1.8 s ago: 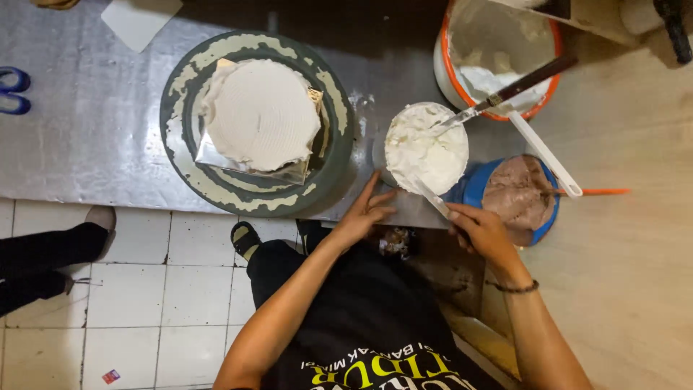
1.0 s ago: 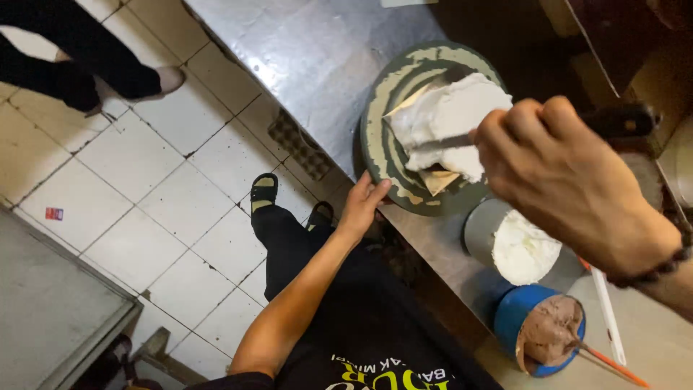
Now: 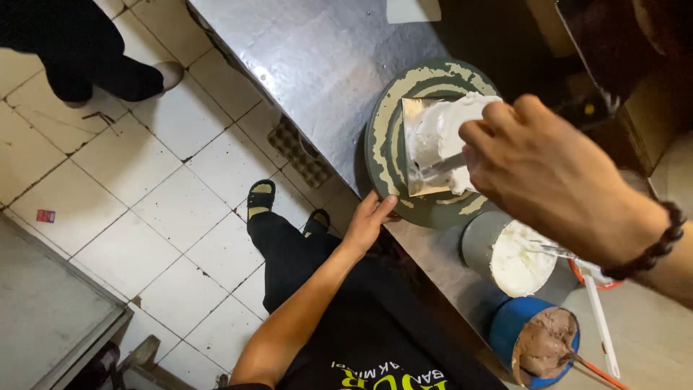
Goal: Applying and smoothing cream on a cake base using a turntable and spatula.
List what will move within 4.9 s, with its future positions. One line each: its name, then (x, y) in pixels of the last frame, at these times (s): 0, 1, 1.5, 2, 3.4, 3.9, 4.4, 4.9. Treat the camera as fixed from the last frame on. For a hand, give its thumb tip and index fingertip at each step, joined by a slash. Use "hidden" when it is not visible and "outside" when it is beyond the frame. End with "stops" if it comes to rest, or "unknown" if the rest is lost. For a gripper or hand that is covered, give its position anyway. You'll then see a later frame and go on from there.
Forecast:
green cake turntable: (436, 143) (434, 149) (435, 147) (421, 138) (407, 162) (431, 175) (436, 166) (436, 170)
white frosted cake on gold board: (450, 141) (438, 151) (443, 153) (441, 131) (426, 156) (453, 176) (453, 165) (449, 170)
black-handled icing spatula: (504, 141) (502, 120) (530, 98) (630, 204) (590, 320) (576, 222) (521, 178) (519, 176)
left hand: (392, 201)/(398, 190) (393, 204)/(397, 193) (398, 212)/(398, 199) (406, 235)/(405, 227) (385, 237)/(387, 225) (384, 223)/(390, 211) (389, 219)/(393, 211) (387, 216)/(390, 204)
right hand: (506, 160)/(503, 135) (495, 128)/(500, 116) (505, 114)/(512, 108) (601, 196)/(623, 206) (597, 345)/(584, 321) (624, 262)/(605, 230) (523, 194)/(505, 164) (515, 183)/(511, 168)

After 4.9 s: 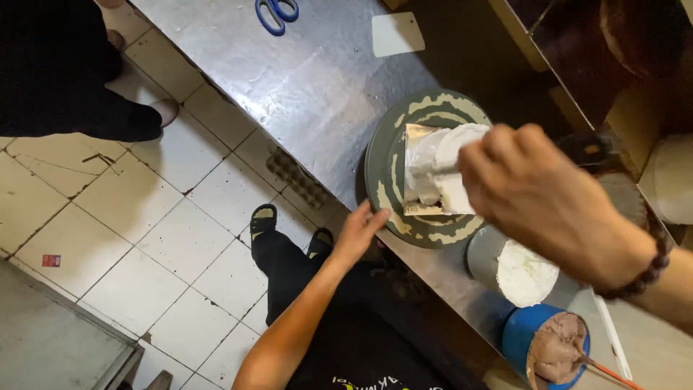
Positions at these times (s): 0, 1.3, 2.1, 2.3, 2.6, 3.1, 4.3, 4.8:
green cake turntable: (431, 169) (430, 162) (404, 175) stops
white frosted cake on gold board: (444, 168) (450, 156) (424, 174) stops
black-handled icing spatula: (509, 160) (492, 178) (532, 301) (517, 322) (523, 385) (495, 371) (457, 297) (525, 352)
left hand: (387, 215)/(390, 205) (380, 202)/(373, 185) (387, 260)/(380, 243) (408, 288)/(411, 269) (442, 313)/(457, 297) (461, 322)/(475, 323) (338, 287)/(354, 279) (342, 290)/(353, 286)
right hand: (506, 168)/(501, 154) (503, 187)/(514, 189) (512, 335)/(533, 313) (500, 367)/(520, 338) outside outside (455, 318)/(450, 323) (495, 374)/(521, 361)

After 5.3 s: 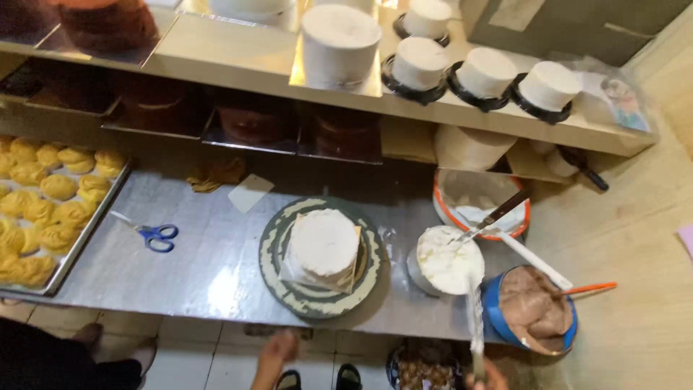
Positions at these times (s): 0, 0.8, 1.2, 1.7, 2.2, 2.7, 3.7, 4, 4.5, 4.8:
green cake turntable: (319, 258) (326, 262) (334, 256) (331, 245) (333, 248) stops
white frosted cake on gold board: (323, 246) (331, 253) (339, 249) (325, 245) (330, 243) (334, 237) stops
black-handled icing spatula: (476, 336) (417, 313) (403, 268) (390, 243) (403, 247) (392, 269) (384, 277) (382, 278) (376, 280) (375, 280)
left hand: (288, 336)/(293, 346) (265, 277)/(268, 266) (285, 245)/(275, 224) (292, 219)/(291, 216) (283, 237)/(271, 233) (315, 305)/(315, 299) (297, 288)/(300, 289) (321, 303)/(325, 313) (301, 293)/(308, 300) (305, 292)/(311, 293)
right hand: (476, 378)/(476, 356) (389, 339)/(390, 349) (379, 301)/(382, 295) (368, 271)/(371, 270) (406, 284)/(412, 269) (416, 303)/(406, 279) (404, 312)/(395, 287) (401, 315)/(391, 288) (396, 318)/(387, 290) (395, 317)/(385, 289)

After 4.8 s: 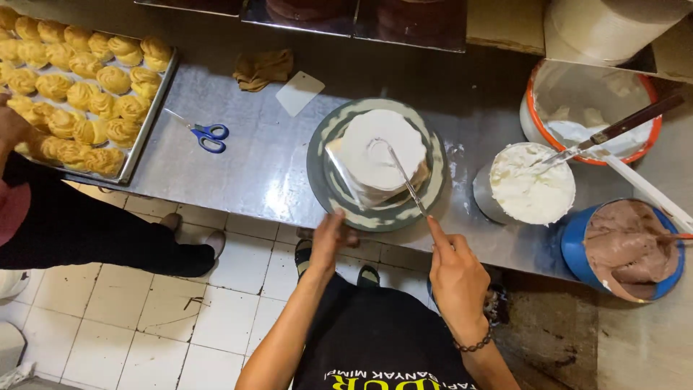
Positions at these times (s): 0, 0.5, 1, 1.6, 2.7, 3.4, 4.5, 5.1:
green cake turntable: (377, 165) (377, 164) (378, 162) (382, 163) (367, 163) (388, 150) (376, 142) (375, 140)
white frosted cake on gold board: (381, 152) (380, 152) (382, 151) (385, 151) (369, 152) (379, 136) (377, 128) (376, 125)
black-handled icing spatula: (420, 206) (416, 205) (417, 204) (415, 204) (545, 267) (342, 120) (349, 133) (353, 133)
left hand: (340, 211)/(349, 211) (348, 218)/(355, 219) (390, 261)/(392, 266) (387, 266)/(393, 268) (351, 236)/(358, 228) (365, 225)/(381, 213) (324, 184)/(329, 177) (331, 185)/(344, 180)
right hand: (439, 248)/(431, 217) (436, 248)/(428, 217) (434, 247)/(429, 216) (432, 246)/(425, 214) (546, 323)/(560, 299) (338, 122)/(326, 112) (346, 132)/(345, 121) (353, 134)/(352, 123)

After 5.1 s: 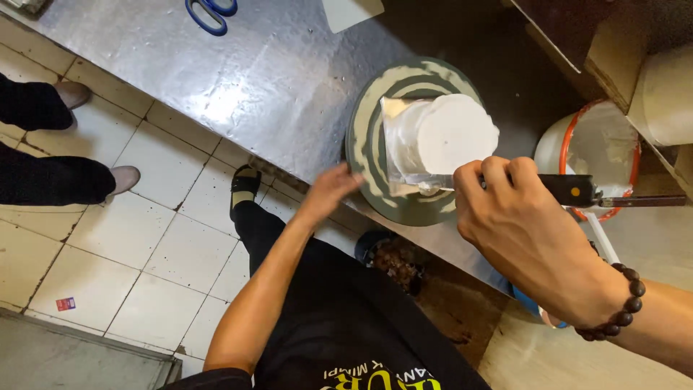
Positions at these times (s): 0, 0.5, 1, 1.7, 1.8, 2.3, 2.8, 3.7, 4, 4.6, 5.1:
green cake turntable: (418, 142) (416, 141) (416, 142) (405, 138) (406, 139) (399, 143) (404, 135) stops
white frosted cake on gold board: (444, 138) (441, 136) (442, 137) (425, 136) (426, 137) (408, 137) (431, 133) (424, 121) stops
black-handled icing spatula: (498, 184) (501, 184) (503, 187) (542, 237) (565, 265) (563, 347) (516, 142) (462, 153) (467, 155) (468, 159) (471, 160)
left hand: (363, 178)/(365, 168) (364, 184)/(365, 165) (372, 202)/(373, 196) (333, 178)/(333, 156) (334, 177)/(335, 155) (331, 182)/(344, 170) (375, 223)/(379, 212) (369, 207)/(374, 193) (332, 156)/(333, 140) (359, 181)/(362, 177) (335, 162)/(334, 148)
right hand: (498, 185)/(501, 170) (504, 189)/(504, 174) (504, 195)/(509, 184) (593, 276)/(567, 236) (575, 294)/(576, 262) (567, 382)/(568, 349) (502, 129)/(492, 114) (459, 148)/(464, 137) (464, 154)/(467, 139) (465, 159)/(467, 141) (464, 163)/(466, 143)

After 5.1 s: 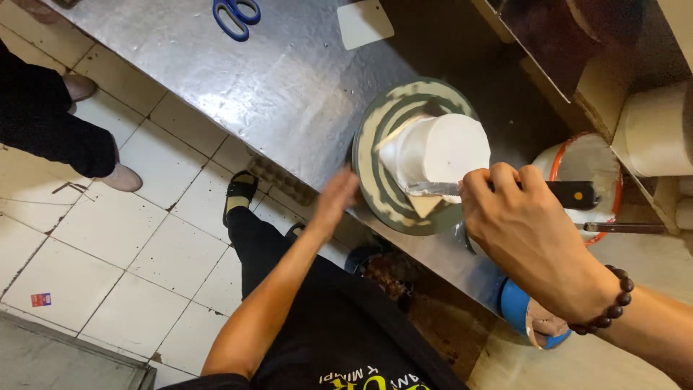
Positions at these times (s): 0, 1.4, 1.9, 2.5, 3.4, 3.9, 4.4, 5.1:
green cake turntable: (419, 156) (399, 147) (396, 160) (407, 156) (407, 163) (401, 156) (400, 153) (396, 149)
white frosted cake on gold board: (443, 153) (404, 138) (400, 147) (414, 147) (415, 153) (406, 146) (405, 144) (399, 137)
black-handled icing spatula: (498, 192) (514, 290) (514, 332) (457, 255) (459, 257) (464, 257) (465, 257) (479, 265)
left hand: (353, 181)/(349, 167) (332, 169)/(342, 172) (340, 191)/(338, 192) (327, 165)/(327, 163) (319, 141)/(312, 126) (325, 181)/(322, 170) (326, 182)/(324, 172) (326, 174)/(328, 166)
right hand: (491, 194)/(494, 176) (504, 318)/(521, 293) (508, 364)/(515, 354) (461, 269)/(460, 265) (465, 267)/(464, 265) (468, 264)/(467, 262) (470, 266)/(467, 263) (490, 294)/(488, 286)

